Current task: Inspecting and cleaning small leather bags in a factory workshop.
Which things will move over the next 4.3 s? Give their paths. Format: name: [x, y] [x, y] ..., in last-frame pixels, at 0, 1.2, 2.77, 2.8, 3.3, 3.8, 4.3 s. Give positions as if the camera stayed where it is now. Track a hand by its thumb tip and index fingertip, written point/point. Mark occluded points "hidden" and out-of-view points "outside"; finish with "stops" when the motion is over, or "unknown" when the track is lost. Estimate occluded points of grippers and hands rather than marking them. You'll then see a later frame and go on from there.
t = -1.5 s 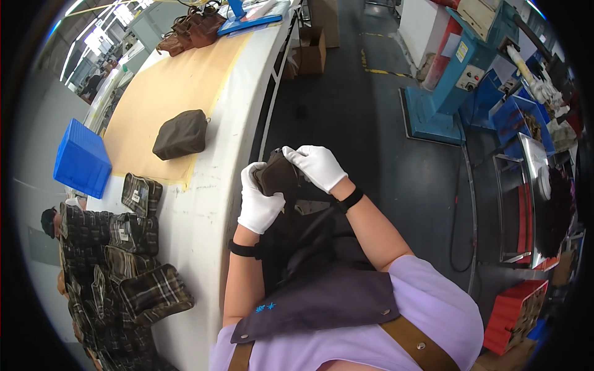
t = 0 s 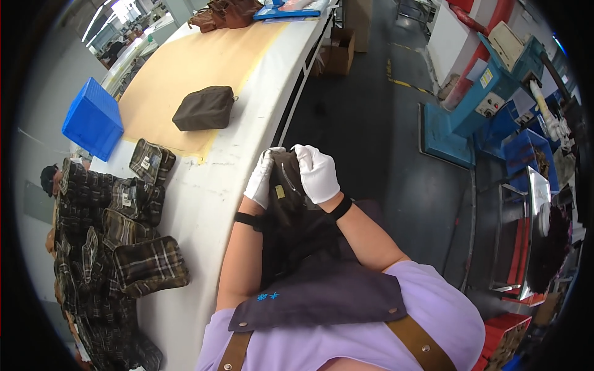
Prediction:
dark olive zip pouch: [287, 184] [291, 175] [298, 153] [299, 152] [301, 167] [300, 178] [287, 178]
left hand: [267, 154]/[282, 151] [301, 192]/[280, 159] [303, 155]/[282, 145] [305, 155]/[286, 145] [279, 141]/[283, 142] [278, 146]/[286, 149] [249, 165]/[267, 157]
right hand: [298, 149]/[294, 150] [286, 136]/[284, 147] [310, 126]/[297, 134] [312, 126]/[297, 134] [309, 129]/[298, 135] [301, 126]/[290, 132] [306, 131]/[298, 136]

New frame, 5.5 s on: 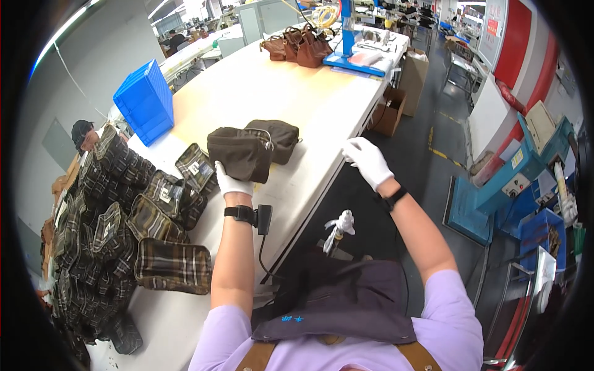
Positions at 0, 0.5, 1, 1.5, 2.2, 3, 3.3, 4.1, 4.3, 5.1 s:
dark olive zip pouch: [239, 154] [260, 158] [281, 150] [291, 105] [300, 112] stops
dark olive zip pouch: [278, 138] [279, 133] [296, 135] stops
olive pouch with plaid lining: [174, 267] [174, 267] [174, 267] [174, 267] [179, 266] [249, 267] [264, 228] [294, 264] [296, 259] [315, 250]
left hand: [216, 160]/[230, 147] [240, 157]/[225, 162] [264, 164]/[247, 155] [271, 137]/[262, 127] [159, 267]/[134, 269] [219, 256]/[214, 237] [270, 265]/[244, 242] [273, 260]/[256, 235] [265, 249]/[258, 226] [310, 273]/[301, 271]
right hand: [344, 149]/[341, 148] [288, 137]/[294, 135] [301, 146]/[307, 131] [309, 109]/[314, 104] [367, 148]/[358, 139] [265, 269]/[263, 263] [277, 256]/[279, 251] [304, 304]/[304, 297] [322, 306]/[322, 300] [316, 270]/[315, 249]

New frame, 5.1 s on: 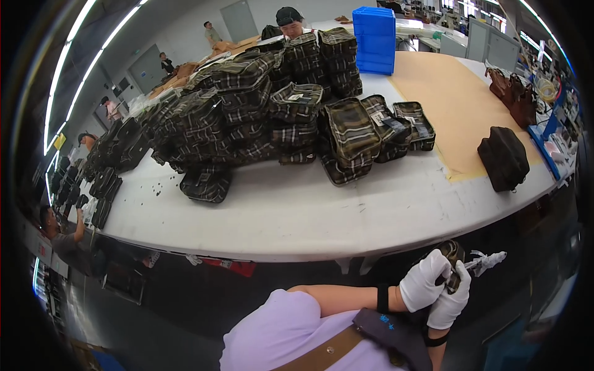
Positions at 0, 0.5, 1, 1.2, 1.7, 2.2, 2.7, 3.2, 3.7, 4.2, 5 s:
olive pouch with plaid lining: [450, 264] [455, 301] [491, 267] [479, 267] [482, 270] [475, 268] [473, 268] [474, 271] [474, 268] stops
left hand: [442, 277]/[443, 270] [440, 307]/[455, 294] [492, 243]/[506, 236] [485, 241]/[496, 239] [507, 238]/[503, 241] [507, 234]/[503, 239] [507, 232]/[501, 242] [506, 236]/[497, 247] [497, 226]/[494, 238] [497, 225]/[493, 239] [502, 225]/[493, 239]
right hand: [442, 279]/[459, 263] [454, 309]/[478, 296] [509, 259]/[509, 250] [500, 245]/[495, 241] [502, 255]/[503, 248] [489, 247]/[492, 240] [486, 248]/[487, 242] [488, 253]/[491, 246] [499, 251]/[496, 248] [498, 252]/[497, 244] [493, 258]/[497, 248]

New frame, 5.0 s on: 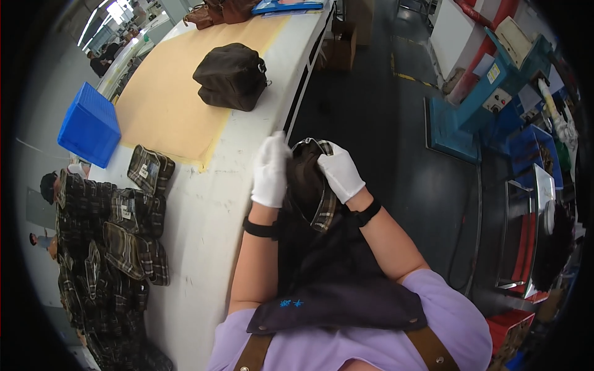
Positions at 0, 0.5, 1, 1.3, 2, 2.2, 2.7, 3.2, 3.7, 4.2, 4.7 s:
olive pouch with plaid lining: [310, 183] [314, 185] [320, 179] [321, 166] [311, 204] [318, 227] [326, 261] [308, 190] [305, 183] [302, 180] [307, 186]
left hand: [277, 135]/[289, 152] [286, 131]/[293, 155] [284, 144]/[300, 161] [284, 155]/[303, 160] [317, 224]/[308, 192] [321, 244]/[307, 227] [327, 269]/[327, 260] [281, 161]/[291, 165] [282, 146]/[291, 143] [302, 213]/[281, 182] [303, 218]/[301, 206]
right hand: [315, 157]/[306, 147] [315, 156]/[305, 149] [324, 164]/[334, 134] [334, 171]/[349, 148] [322, 201]/[322, 171] [324, 229]/[317, 204] [336, 260]/[328, 249] [305, 155]/[302, 157] [308, 145]/[301, 150] [301, 157]/[297, 133] [287, 145]/[282, 150]

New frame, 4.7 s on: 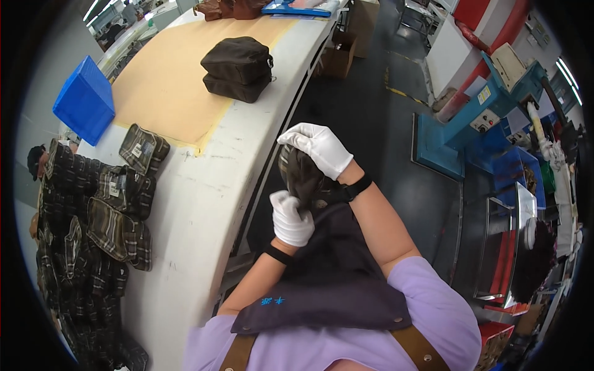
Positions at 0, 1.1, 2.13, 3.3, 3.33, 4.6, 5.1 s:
left hand: [294, 210]/[295, 198] [305, 197]/[286, 195] [320, 202]/[307, 203] [290, 169]/[277, 171] [283, 157]/[273, 162] [281, 140]/[287, 153] [282, 152]/[278, 150]
right hand: [289, 136]/[283, 140] [282, 127]/[274, 130] [269, 138]/[262, 143] [284, 122]/[284, 126] [286, 121]/[288, 124] [321, 175]/[319, 159] [336, 178]/[331, 160]

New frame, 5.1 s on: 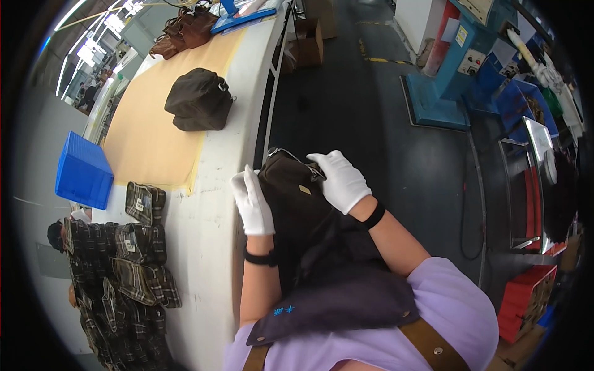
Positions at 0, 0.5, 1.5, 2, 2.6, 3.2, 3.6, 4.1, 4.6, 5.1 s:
olive pouch with plaid lining: [291, 190] [291, 189] [265, 190] [272, 192] [281, 189] [280, 196] [280, 178] [273, 182] [273, 182] [275, 191]
left hand: [256, 170]/[255, 169] [283, 197]/[268, 162] [251, 200]/[251, 169] [256, 194]/[256, 167] [267, 212]/[258, 186] [242, 197]/[240, 183] [285, 195]/[269, 177] [280, 197]/[282, 190] [277, 197]/[271, 184] [275, 201]/[274, 191]
right hand: [322, 176]/[312, 160] [309, 192]/[300, 188] [268, 150]/[268, 159] [274, 150]/[275, 159] [305, 189]/[304, 187] [304, 147]/[300, 157] [267, 141]/[266, 151] [259, 148]/[258, 158] [259, 153]/[259, 161] [262, 153]/[255, 157]

